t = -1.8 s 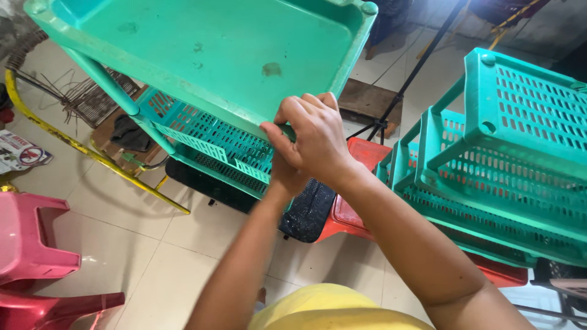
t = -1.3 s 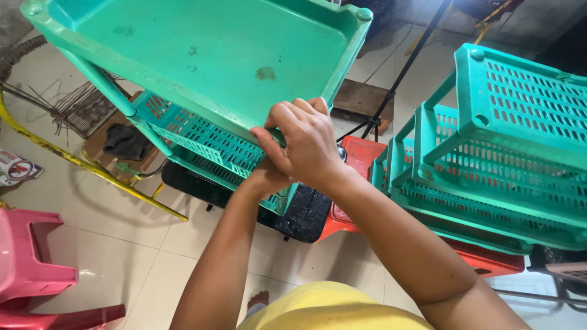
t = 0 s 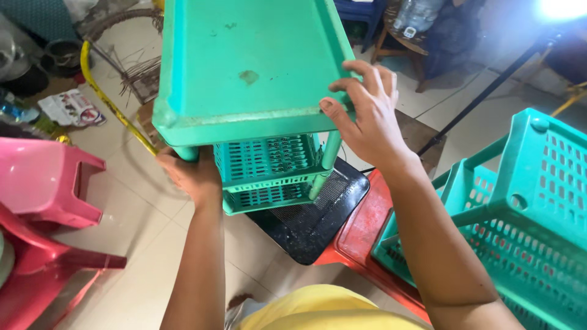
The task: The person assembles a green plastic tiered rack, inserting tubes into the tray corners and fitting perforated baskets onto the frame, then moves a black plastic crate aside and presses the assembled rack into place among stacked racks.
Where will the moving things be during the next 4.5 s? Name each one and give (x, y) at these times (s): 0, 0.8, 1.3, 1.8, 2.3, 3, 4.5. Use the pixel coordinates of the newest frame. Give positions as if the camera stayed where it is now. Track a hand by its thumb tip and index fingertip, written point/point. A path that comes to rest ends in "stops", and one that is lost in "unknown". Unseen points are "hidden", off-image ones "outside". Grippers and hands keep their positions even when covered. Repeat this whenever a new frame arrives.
left hand: (205, 139)/(172, 144) (346, 133)/(346, 115) (348, 133)/(351, 118) (355, 132)/(352, 118) (347, 140)/(347, 132) (352, 140)/(347, 129) (341, 138)/(339, 137)
right hand: (323, 104)/(334, 90) (321, 128)/(331, 96) (325, 130)/(338, 106) (326, 129)/(339, 101) (324, 130)/(340, 98) (334, 114)/(337, 100) (326, 105)/(344, 111)

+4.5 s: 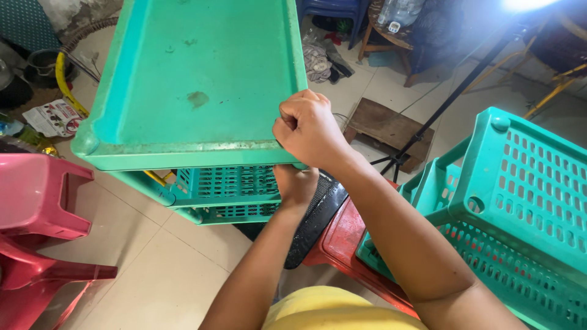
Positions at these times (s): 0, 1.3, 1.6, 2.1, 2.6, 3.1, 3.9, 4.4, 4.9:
green plastic tiered rack with solid top tray: (206, 110) (211, 114) (209, 112) (211, 114) (212, 111) (220, 110) (229, 131) (243, 120) (243, 123)
left hand: (311, 150)/(309, 149) (328, 187)/(315, 173) (338, 142)/(329, 98) (330, 145)/(330, 108) (331, 138)/(332, 102) (322, 124)/(320, 88) (202, 209)/(154, 192) (223, 208)/(215, 210) (220, 199)/(211, 200)
right hand: (283, 122)/(301, 127) (297, 182)/(309, 154) (282, 164)/(284, 160) (284, 153)/(285, 152) (287, 149)/(292, 142) (294, 140)/(295, 136) (258, 208)/(256, 198) (244, 229)/(236, 215) (244, 228)/(237, 215)

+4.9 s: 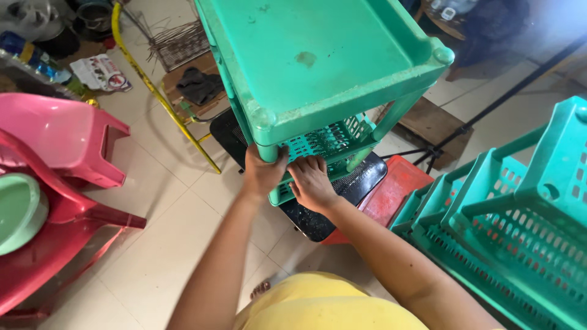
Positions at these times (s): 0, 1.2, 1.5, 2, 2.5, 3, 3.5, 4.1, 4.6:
green plastic tiered rack with solid top tray: (316, 81) (307, 78) (307, 78) (307, 78) (307, 78) (309, 49) (307, 74) (306, 75) (288, 60)
left hand: (286, 147)/(278, 147) (347, 185)/(339, 161) (234, 138)/(236, 121) (173, 110)/(173, 96) (201, 48)/(196, 26) (189, 16)/(204, 18) (213, 21)/(219, 17) (213, 15)/(219, 10) (209, 10)/(215, 5)
right hand: (293, 184)/(291, 169) (301, 191)/(331, 186) (258, 188)/(261, 179) (215, 130)/(213, 120) (216, 81)/(217, 69) (191, 76)/(225, 55) (216, 76)/(227, 72) (213, 84)/(239, 70) (214, 83)/(232, 90)

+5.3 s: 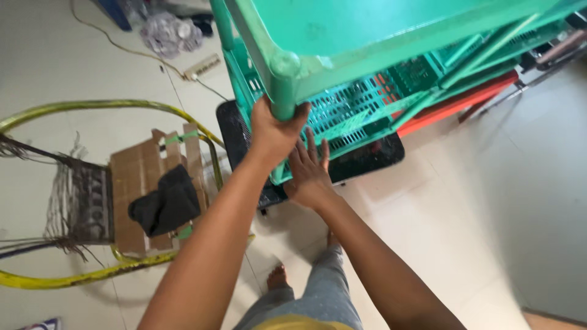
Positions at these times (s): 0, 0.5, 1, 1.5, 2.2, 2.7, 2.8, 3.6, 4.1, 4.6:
green plastic tiered rack with solid top tray: (358, 60) (357, 61) (355, 61) (359, 50) (367, 54) (372, 45) (371, 45) (371, 52) (357, 54) (352, 58)
left hand: (309, 100)/(303, 92) (308, 99)/(297, 88) (306, 103)/(295, 90) (318, 110)/(307, 94) (314, 107)/(304, 95) (310, 104)/(304, 90) (313, 107)/(309, 94) (325, 106)/(315, 85) (312, 108)/(307, 105) (310, 109)/(297, 102)
right hand: (287, 178)/(291, 131) (269, 150)/(285, 126) (274, 155)/(284, 129) (276, 101)/(298, 63) (248, 48)/(265, 48) unknown

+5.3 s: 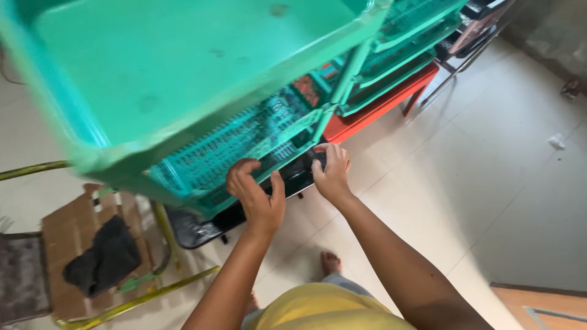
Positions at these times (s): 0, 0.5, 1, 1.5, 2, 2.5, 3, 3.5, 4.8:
green plastic tiered rack with solid top tray: (202, 96) (202, 96) (190, 96) (184, 118) (200, 102) (220, 99) (217, 100) (212, 96) (201, 109)
left hand: (276, 174)/(258, 163) (346, 112)/(332, 97) (353, 72)/(335, 64) (341, 72)/(327, 79) (331, 84)/(320, 93) (315, 130)/(309, 136) (313, 136)/(308, 142) (310, 136)/(308, 147) (245, 175)/(231, 190)
right hand: (315, 163)/(317, 150) (354, 129)/(353, 121) (329, 112)/(329, 83) (329, 122)/(310, 103) (324, 145)/(310, 129) (317, 172)/(303, 157) (315, 177)/(301, 159) (357, 43)/(346, 16) (335, 72)/(319, 52)

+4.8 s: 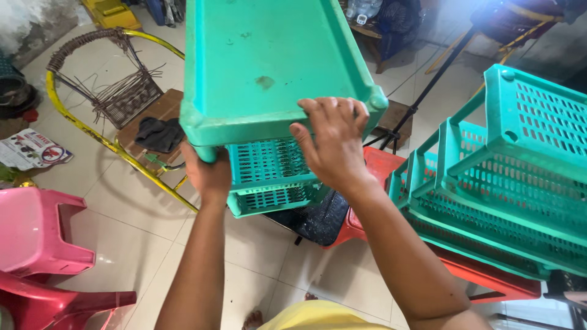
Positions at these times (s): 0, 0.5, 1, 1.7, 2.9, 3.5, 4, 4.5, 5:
green plastic tiered rack with solid top tray: (273, 99) (267, 93) (271, 94) (250, 83) (246, 87) (245, 89) (245, 93) (244, 90) (242, 95)
left hand: (220, 144)/(201, 141) (276, 158)/(246, 149) (362, 147)/(356, 137) (312, 140)/(303, 124) (312, 150)/(305, 140) (309, 150)/(302, 147) (307, 142)/(301, 138) (306, 150)/(297, 138) (295, 161)/(289, 160)
right hand: (296, 125)/(302, 104) (305, 128)/(292, 101) (373, 102)/(359, 93) (298, 117)/(292, 99) (272, 78)/(278, 49) (317, 102)/(327, 78) (283, 191)/(282, 169) (282, 191)/(281, 165) (307, 182)/(304, 164)

